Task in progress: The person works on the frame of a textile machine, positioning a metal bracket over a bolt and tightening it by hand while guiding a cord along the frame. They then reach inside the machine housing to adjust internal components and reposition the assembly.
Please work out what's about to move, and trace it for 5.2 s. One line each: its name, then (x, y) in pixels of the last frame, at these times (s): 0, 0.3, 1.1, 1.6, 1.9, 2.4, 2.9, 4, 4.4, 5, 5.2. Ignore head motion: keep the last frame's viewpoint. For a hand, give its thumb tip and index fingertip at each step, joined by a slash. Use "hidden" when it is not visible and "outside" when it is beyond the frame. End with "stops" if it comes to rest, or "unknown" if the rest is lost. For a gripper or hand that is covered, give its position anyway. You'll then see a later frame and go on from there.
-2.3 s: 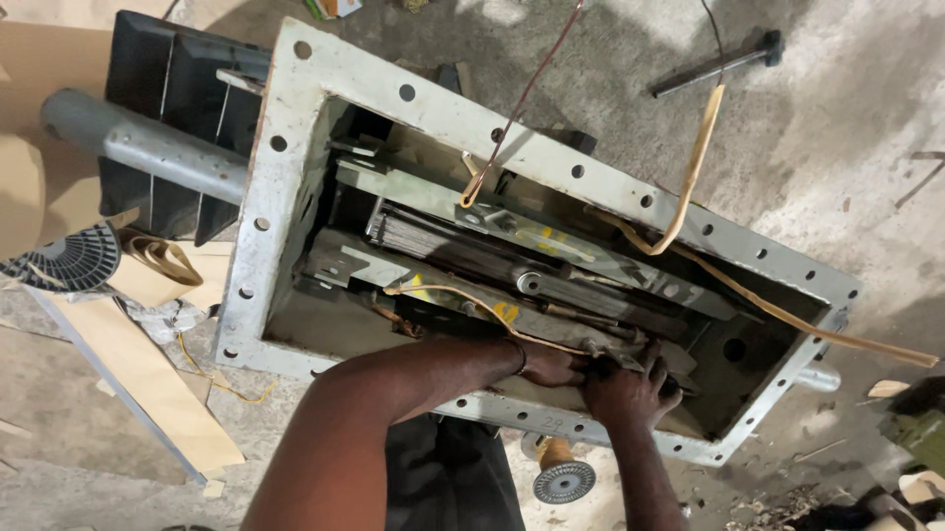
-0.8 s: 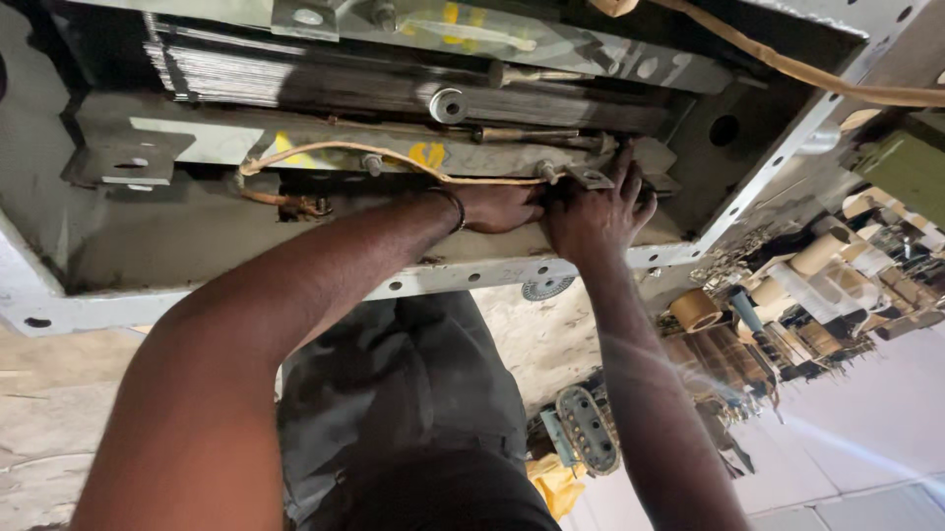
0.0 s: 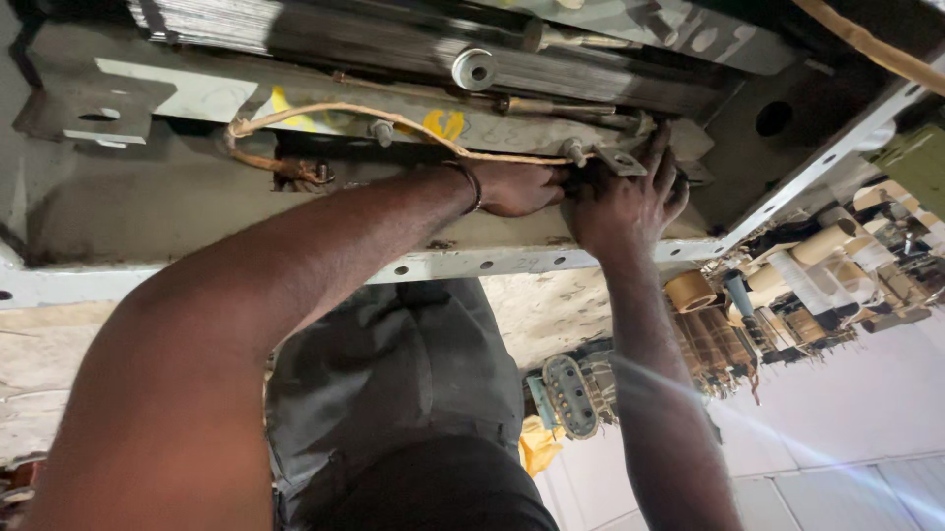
right hand: (576, 185)/(588, 154) (597, 197)/(592, 163) (601, 191)/(603, 148) (600, 192)/(592, 163) (597, 190)/(597, 149) (599, 188)/(596, 160) (599, 188)/(589, 164) (597, 189)/(600, 149) (597, 185)/(599, 148) (592, 181)/(596, 151) (588, 174)/(595, 145)

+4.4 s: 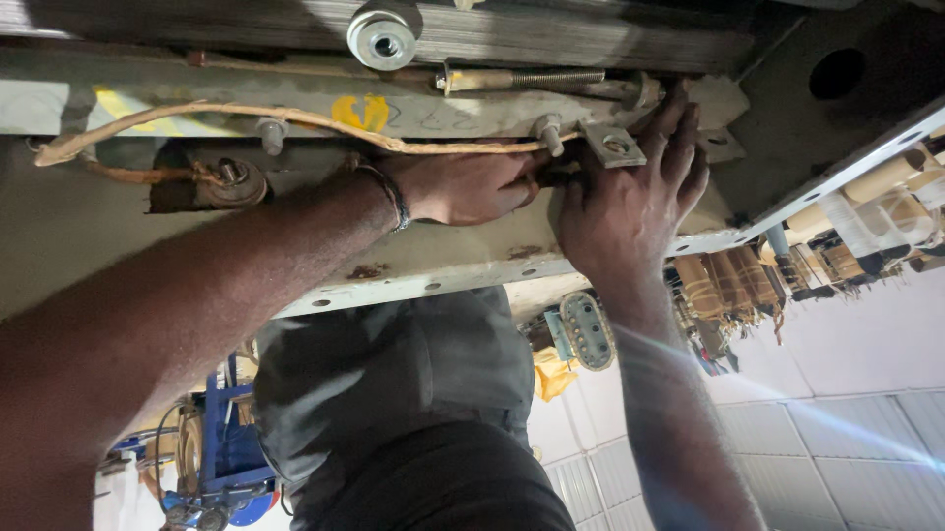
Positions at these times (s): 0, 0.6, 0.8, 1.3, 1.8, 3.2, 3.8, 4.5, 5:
short paper-wrapped lead wire: hidden hidden hidden (572, 165) (592, 173) (622, 185) (614, 180) (606, 179) (616, 182)
left hand: (532, 194)/(517, 181) (537, 193)/(534, 175) (532, 194)/(524, 173) (536, 191)/(537, 162) (538, 187)/(546, 163) (552, 201)/(517, 175) (550, 202)/(527, 169) (548, 202)/(533, 161) (542, 203)/(530, 168)
right hand: (572, 180)/(577, 130) (565, 176)/(573, 134) (560, 168)/(571, 127) (582, 176)/(582, 149) (621, 196)/(628, 181) (628, 195)/(640, 157) (622, 207)/(616, 179) (614, 209)/(601, 193) (607, 199)/(620, 165)

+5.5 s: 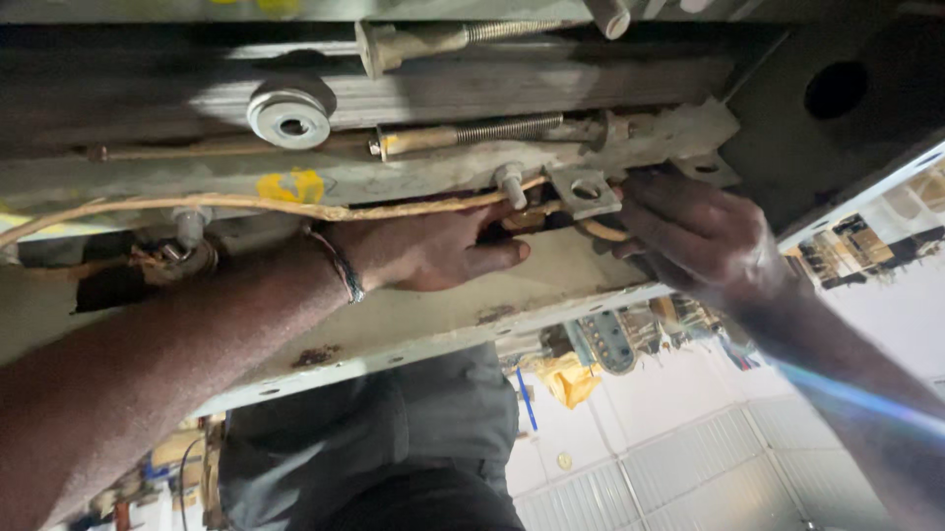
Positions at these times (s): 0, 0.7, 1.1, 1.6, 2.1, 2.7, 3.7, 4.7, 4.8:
short paper-wrapped lead wire: (600, 229) (650, 239) (632, 212) (623, 207) (628, 219) stops
right hand: (611, 243)/(626, 205) (626, 234)/(603, 223) (587, 288)/(604, 228) (556, 274)/(555, 209) (551, 318)/(550, 218) (539, 323)/(533, 217) (538, 319)/(531, 216) (536, 323)/(535, 213) (539, 323)/(540, 213)

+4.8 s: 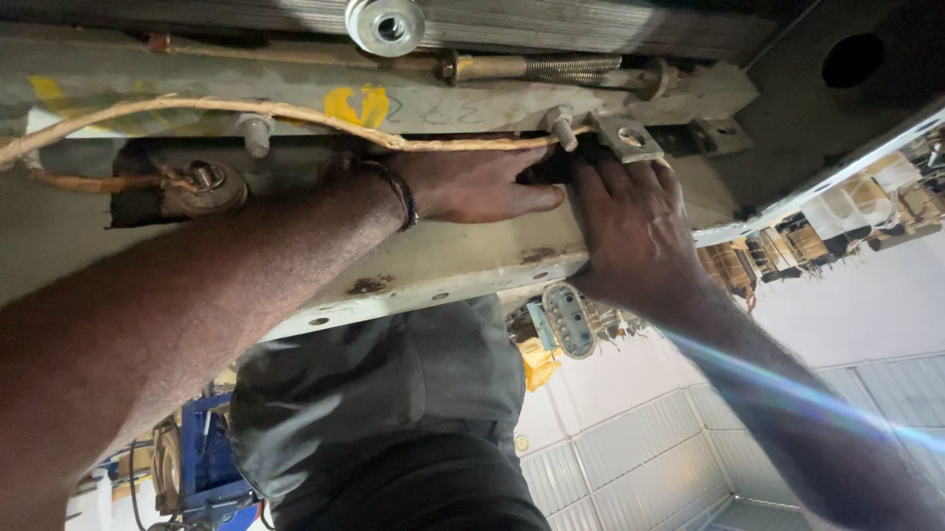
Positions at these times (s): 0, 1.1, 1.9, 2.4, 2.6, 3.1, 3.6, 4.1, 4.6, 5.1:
left hand: (558, 203)/(544, 145) (550, 205)/(536, 147) (554, 205)/(544, 145) (558, 206)/(554, 144) (551, 203)/(549, 143) (549, 202)/(534, 153) (552, 204)/(529, 170) (552, 203)/(550, 150) stops
right hand: (568, 267)/(580, 158) (568, 276)/(576, 155) (578, 264)/(561, 162) (576, 265)/(567, 167) (558, 264)/(559, 165) (564, 269)/(551, 163) (579, 269)/(554, 174) (584, 268)/(559, 173) (581, 266)/(561, 175) (579, 254)/(587, 161)

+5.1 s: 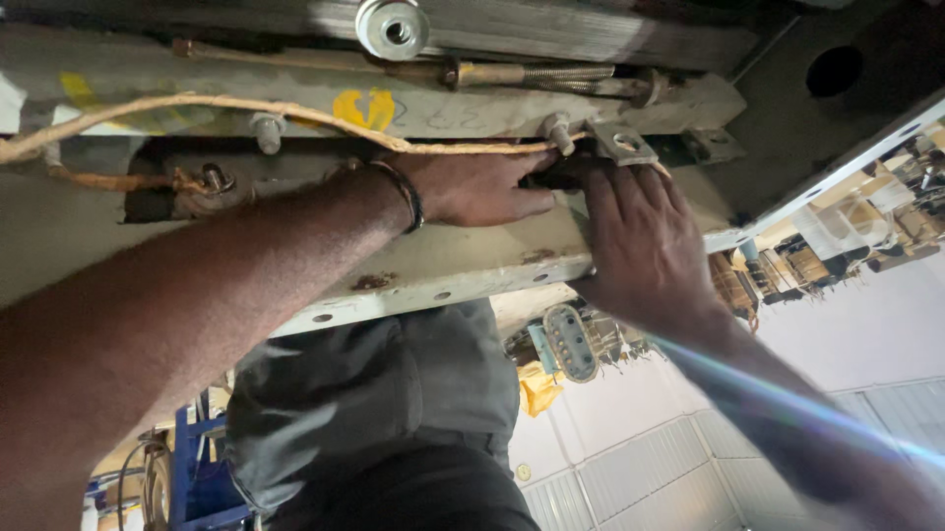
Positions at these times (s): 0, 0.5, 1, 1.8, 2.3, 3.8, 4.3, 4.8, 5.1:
left hand: (550, 205)/(546, 158) (556, 205)/(552, 164) (554, 204)/(558, 154) (540, 204)/(557, 154) (544, 202)/(557, 144) (550, 208)/(557, 151) (549, 205)/(563, 140) (538, 204)/(559, 144) (544, 204)/(570, 142)
right hand: (578, 257)/(585, 166) (579, 284)/(592, 178) (589, 257)/(587, 156) (589, 263)/(582, 176) (587, 261)/(583, 172) (588, 273)/(579, 176) stops

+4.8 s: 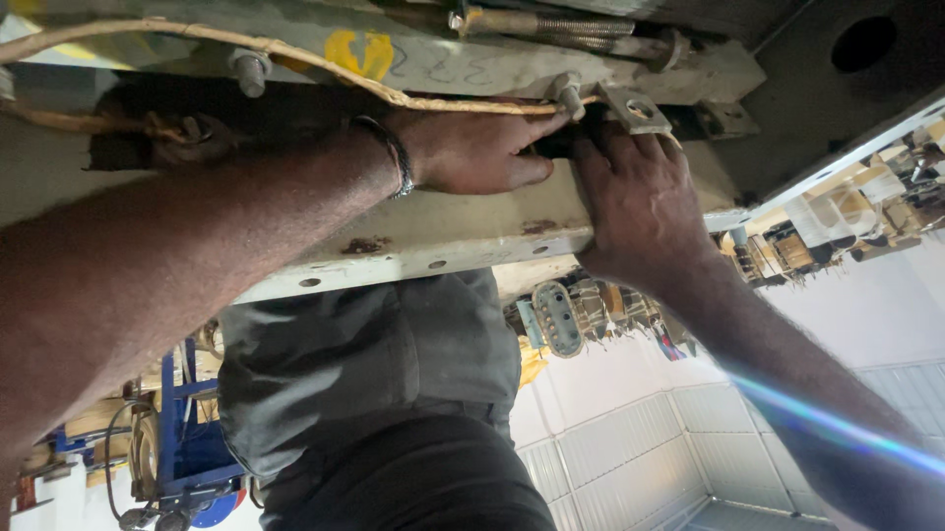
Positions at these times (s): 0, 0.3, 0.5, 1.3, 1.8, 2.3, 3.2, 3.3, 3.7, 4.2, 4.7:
left hand: (538, 170)/(564, 107) (545, 170)/(576, 104) (537, 167)/(562, 118) (547, 165)/(568, 116) (553, 165)/(579, 107) (550, 166)/(577, 107) (547, 168)/(574, 107) (551, 171)/(580, 103) (545, 158)/(545, 129) (543, 162)/(547, 127) (545, 166)/(562, 102)
right hand: (586, 246)/(582, 135) (587, 245)/(579, 135) (585, 242)/(581, 130) (592, 229)/(588, 142) (588, 235)/(591, 142) (587, 250)/(586, 138) (576, 240)/(570, 145) (575, 235)/(562, 143) (590, 218)/(583, 137) (587, 225)/(608, 124) (584, 226)/(605, 133)

